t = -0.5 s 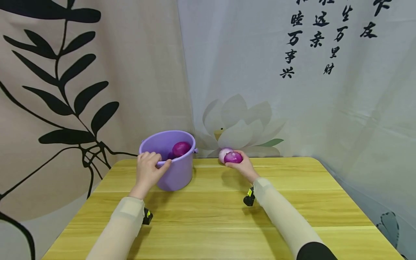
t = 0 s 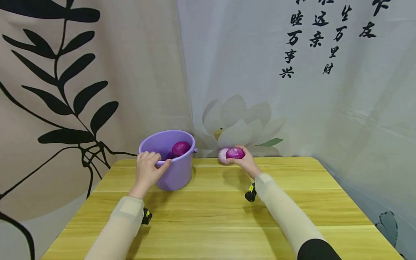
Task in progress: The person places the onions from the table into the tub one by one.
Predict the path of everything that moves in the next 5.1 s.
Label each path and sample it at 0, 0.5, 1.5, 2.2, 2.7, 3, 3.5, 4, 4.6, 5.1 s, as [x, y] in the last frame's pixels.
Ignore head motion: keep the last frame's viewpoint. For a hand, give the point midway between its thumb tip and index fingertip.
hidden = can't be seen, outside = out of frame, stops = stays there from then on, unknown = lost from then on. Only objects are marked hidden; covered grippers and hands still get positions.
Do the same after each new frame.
dark purple onion: [235, 154] [236, 150] [236, 143] [232, 138] [227, 136] [225, 136] [220, 135] [213, 134] [209, 133] [203, 133]
right hand: [228, 153] [229, 149] [229, 142] [224, 137] [220, 135] [217, 135] [213, 134] [207, 133] [202, 132] [196, 132]

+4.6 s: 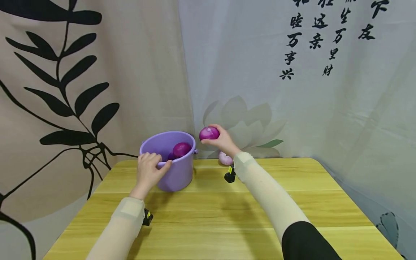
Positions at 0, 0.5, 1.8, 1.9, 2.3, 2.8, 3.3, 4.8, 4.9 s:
dark purple onion: [209, 134] [203, 134] [187, 137] [187, 138] [185, 141] [181, 141] [175, 139] [170, 146] [170, 146]
right hand: [202, 133] [197, 133] [180, 136] [180, 137] [179, 139] [175, 140] [169, 139] [165, 146] [165, 146]

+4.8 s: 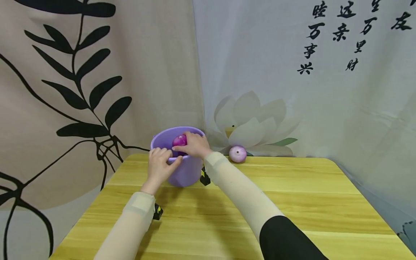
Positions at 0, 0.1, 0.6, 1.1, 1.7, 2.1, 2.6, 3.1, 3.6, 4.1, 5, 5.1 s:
dark purple onion: [181, 142] [180, 142] [180, 141] [172, 154] stops
right hand: [175, 142] [175, 142] [174, 139] [174, 140] [175, 139] [179, 135] [198, 131] [225, 140] [234, 151] [233, 154] [232, 155] [230, 155]

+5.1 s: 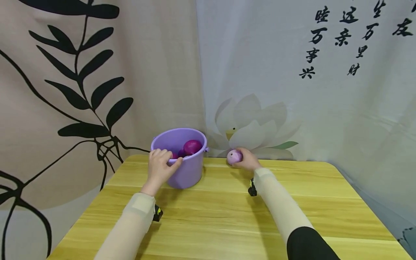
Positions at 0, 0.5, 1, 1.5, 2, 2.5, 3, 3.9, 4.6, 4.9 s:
pale lilac onion: [235, 157] [232, 159] [230, 161] [229, 164] [230, 166] [231, 165] [233, 164] [240, 159] [247, 158] [249, 157]
right hand: [231, 157] [227, 159] [225, 161] [224, 165] [224, 166] [225, 166] [228, 163] [235, 158] [241, 158] [244, 157]

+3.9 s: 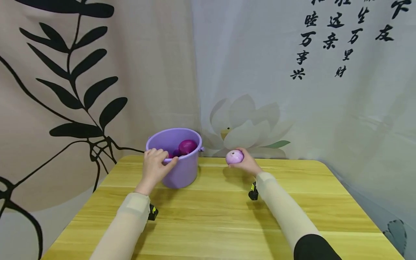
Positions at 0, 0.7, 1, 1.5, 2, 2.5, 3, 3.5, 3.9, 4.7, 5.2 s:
pale lilac onion: [235, 157] [241, 157] [243, 155] [245, 155] [247, 153] [249, 149] [249, 144] [251, 143] [251, 141] [252, 137] [251, 135]
right hand: [229, 157] [235, 157] [238, 156] [240, 155] [241, 152] [242, 149] [243, 144] [245, 143] [245, 141] [246, 136] [245, 135]

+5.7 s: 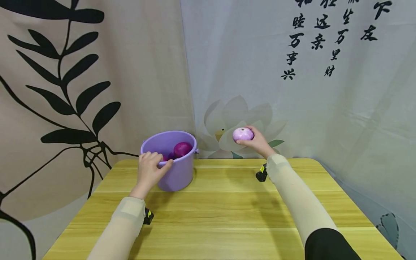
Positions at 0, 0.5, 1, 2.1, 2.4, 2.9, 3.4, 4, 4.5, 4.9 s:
pale lilac onion: [243, 135] [241, 134] [238, 134] [233, 133] [231, 133] [228, 133] [226, 134] [222, 133] [216, 133] [212, 134]
right hand: [238, 134] [235, 134] [232, 134] [226, 133] [224, 133] [222, 133] [220, 133] [215, 133] [210, 134] [206, 134]

